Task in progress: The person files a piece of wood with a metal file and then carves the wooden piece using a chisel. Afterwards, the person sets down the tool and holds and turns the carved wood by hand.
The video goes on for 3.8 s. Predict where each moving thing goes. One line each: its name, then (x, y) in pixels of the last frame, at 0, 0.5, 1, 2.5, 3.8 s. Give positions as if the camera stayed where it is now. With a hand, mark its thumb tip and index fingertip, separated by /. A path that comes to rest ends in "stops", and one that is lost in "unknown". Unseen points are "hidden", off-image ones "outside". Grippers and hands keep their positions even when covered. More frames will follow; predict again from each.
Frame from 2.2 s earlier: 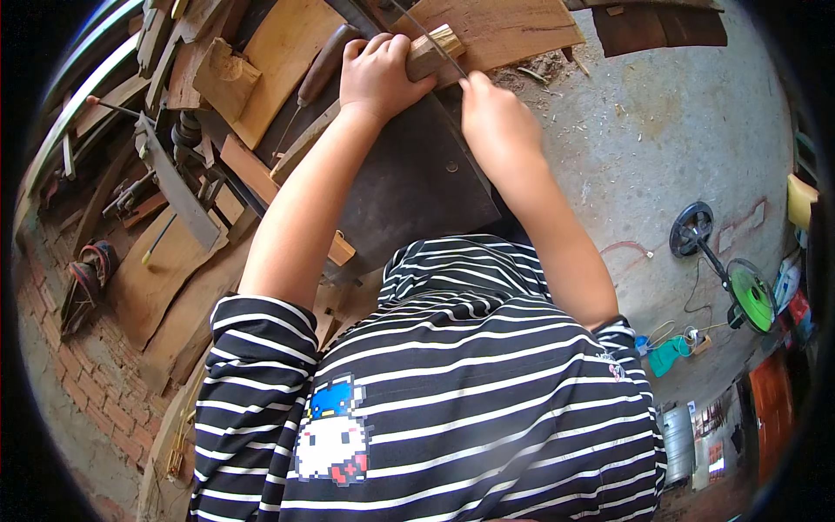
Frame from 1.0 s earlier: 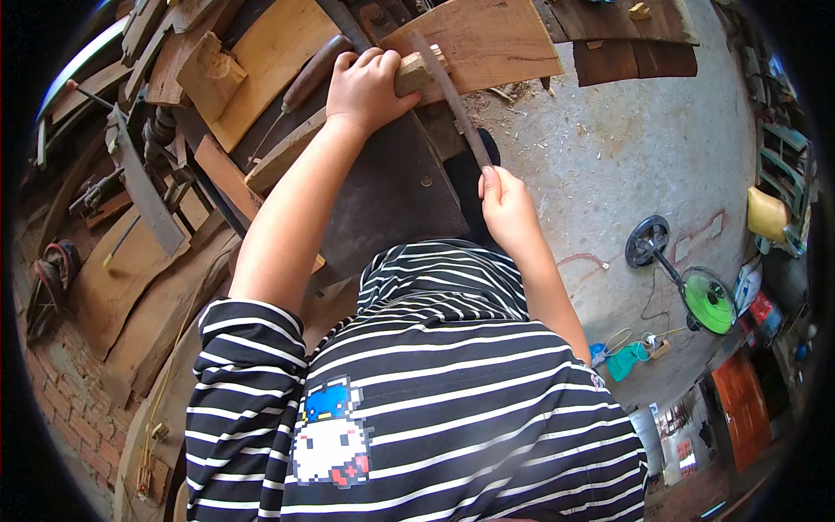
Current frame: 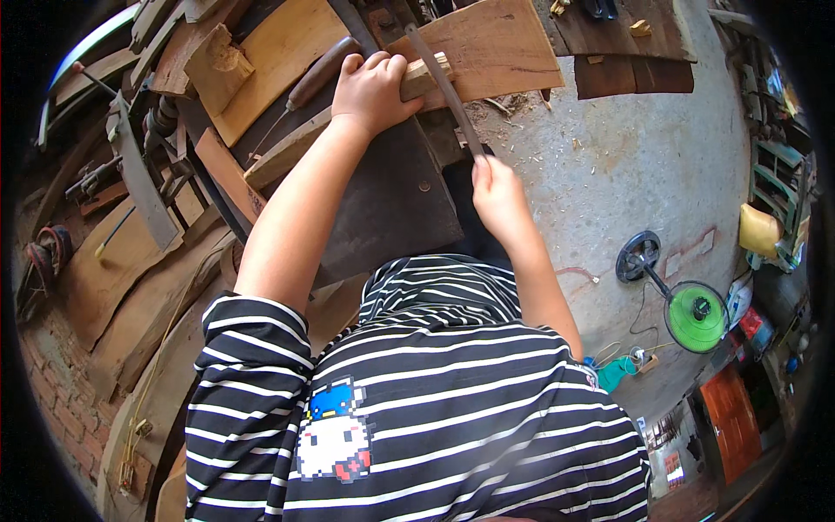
long flat metal file: (446, 90) (454, 66) (471, 83) (444, 49) (472, 43)
right hand: (478, 158)/(476, 173) (481, 134)/(482, 149) (495, 161)/(494, 175) (471, 121)/(469, 134) (466, 108)/(468, 108)

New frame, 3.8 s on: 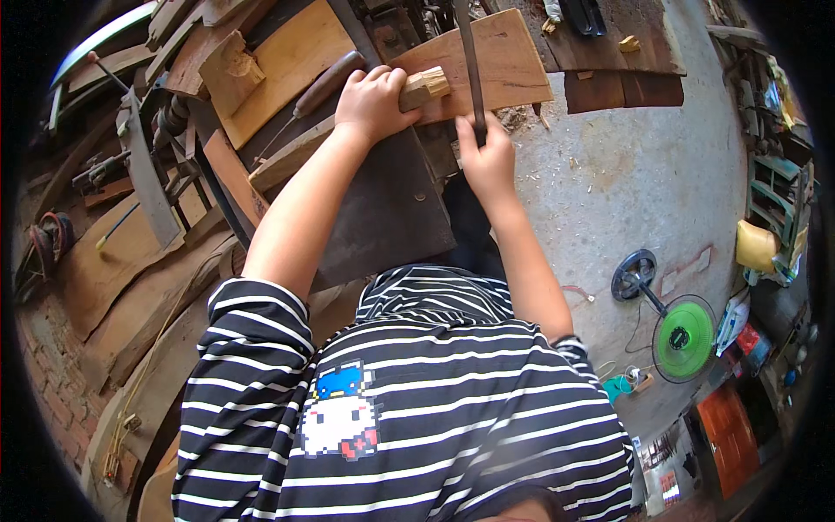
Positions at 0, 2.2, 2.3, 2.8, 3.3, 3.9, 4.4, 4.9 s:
long flat metal file: (471, 60) (440, 73) (434, 80) (449, 58) (438, 52) (449, 56) (440, 47) (457, 124)
right hand: (463, 122)/(465, 123) (455, 138)/(457, 152) (454, 151)/(456, 163) (463, 125)/(463, 140) (449, 124)/(450, 136) (466, 125)/(466, 137) (457, 116)/(459, 130) (475, 180)/(479, 191)

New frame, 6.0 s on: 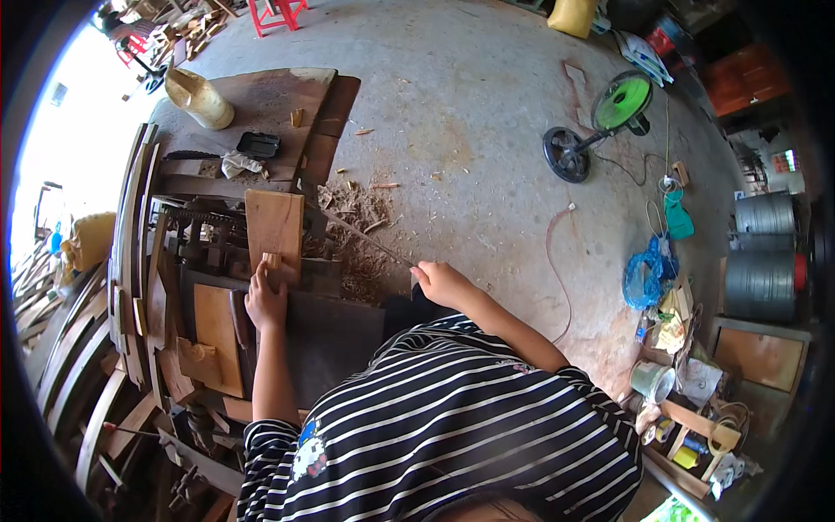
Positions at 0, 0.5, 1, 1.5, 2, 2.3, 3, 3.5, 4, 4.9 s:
long flat metal file: (361, 235) (353, 278) (362, 286) (343, 282) (272, 265) (280, 267) (283, 257) (263, 255) (256, 250) (271, 265)
long wooden piece with carved end: (265, 313) (264, 315) (262, 312) (258, 307) (261, 303) (263, 303) (264, 321) (265, 326) (266, 336) (264, 341)
left hand: (281, 285)/(262, 261) (282, 277)/(263, 256) (281, 277)/(261, 252) (280, 275)/(254, 259) (279, 282)/(260, 281) (280, 285)/(262, 284) (285, 285)/(266, 282) stops
right hand: (412, 271)/(423, 278) (400, 308)/(411, 314) (408, 317)/(418, 320) (386, 311)/(395, 314) (291, 276)/(302, 278) (303, 276)/(313, 278) (314, 268)/(322, 270) (305, 273)/(313, 274) (297, 263)/(312, 266) (317, 278)/(329, 281)

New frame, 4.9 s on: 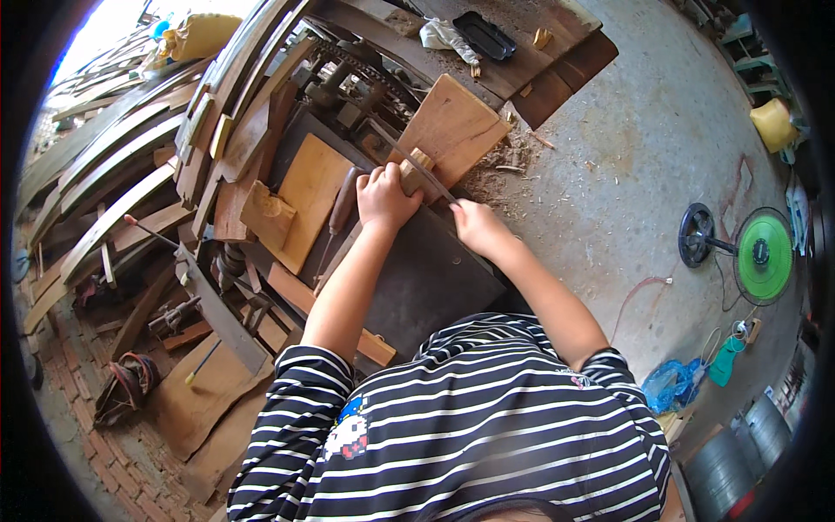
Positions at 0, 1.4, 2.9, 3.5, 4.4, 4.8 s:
long flat metal file: (412, 161) (425, 174) (404, 154) (395, 139) (432, 147) (414, 158)
right hand: (455, 206)/(462, 215) (468, 220)/(476, 226) (449, 192)/(456, 198) (442, 182)/(449, 190) (472, 200)/(477, 208) (457, 204)/(463, 211)

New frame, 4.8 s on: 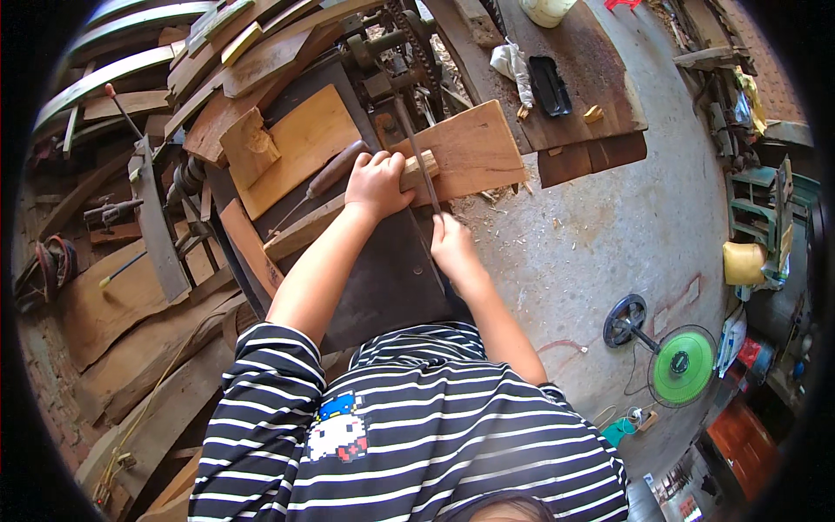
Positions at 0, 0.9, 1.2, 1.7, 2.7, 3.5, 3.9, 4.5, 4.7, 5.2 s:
long flat metal file: (419, 155) (434, 136) (427, 137) (424, 163) (436, 186) (442, 204) (448, 201) (438, 182) (441, 195) (440, 185)
long wooden piece with carved end: (338, 206) (345, 216) stops
left hand: (408, 192)/(399, 169) (416, 197)/(397, 166) (418, 194)/(399, 173) (420, 195)/(403, 174) (422, 197)/(407, 177) (424, 192)/(404, 173) (416, 192)/(402, 172) (426, 193)/(403, 173) stops
right hand: (439, 216)/(440, 224) (452, 199)/(450, 210) (445, 193)/(444, 204) (444, 222)/(444, 232) (454, 249)/(454, 258) (459, 248)/(459, 256) (466, 242)/(465, 254) (463, 234)/(464, 247) (462, 243)/(463, 256) (461, 235)/(463, 257)

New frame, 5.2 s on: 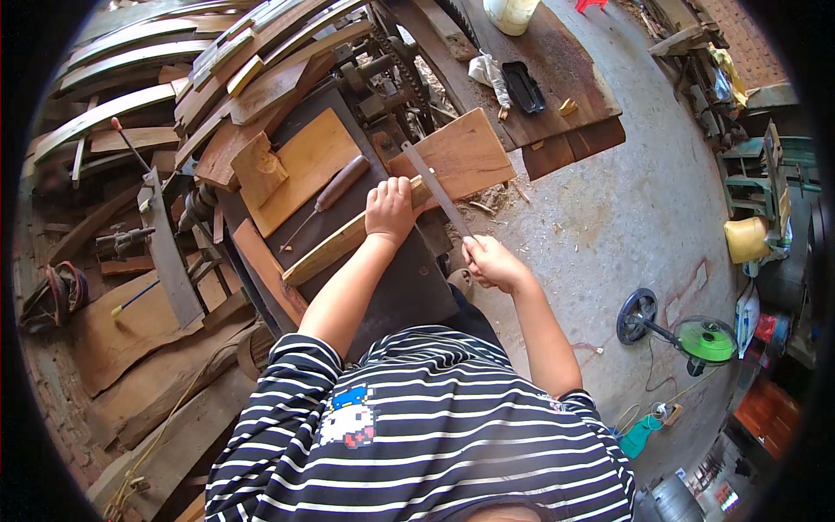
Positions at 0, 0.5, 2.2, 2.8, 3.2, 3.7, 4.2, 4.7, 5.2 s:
long flat metal file: (438, 191) (430, 181) (438, 193) (424, 178) (432, 168) (429, 162) (433, 195) (477, 228) (473, 252)
long wooden piece with carved end: (355, 230) (357, 227) (350, 216) (351, 220) (349, 215) (348, 215) (344, 212) (349, 210) (355, 204)
right hand: (462, 236)/(466, 255) (458, 229)/(461, 249) (457, 245)/(456, 258) (440, 237)/(438, 252) (443, 226)/(440, 242) (439, 221)/(436, 238) (442, 252)/(438, 272) (478, 287)/(467, 299) (486, 311)/(488, 311)

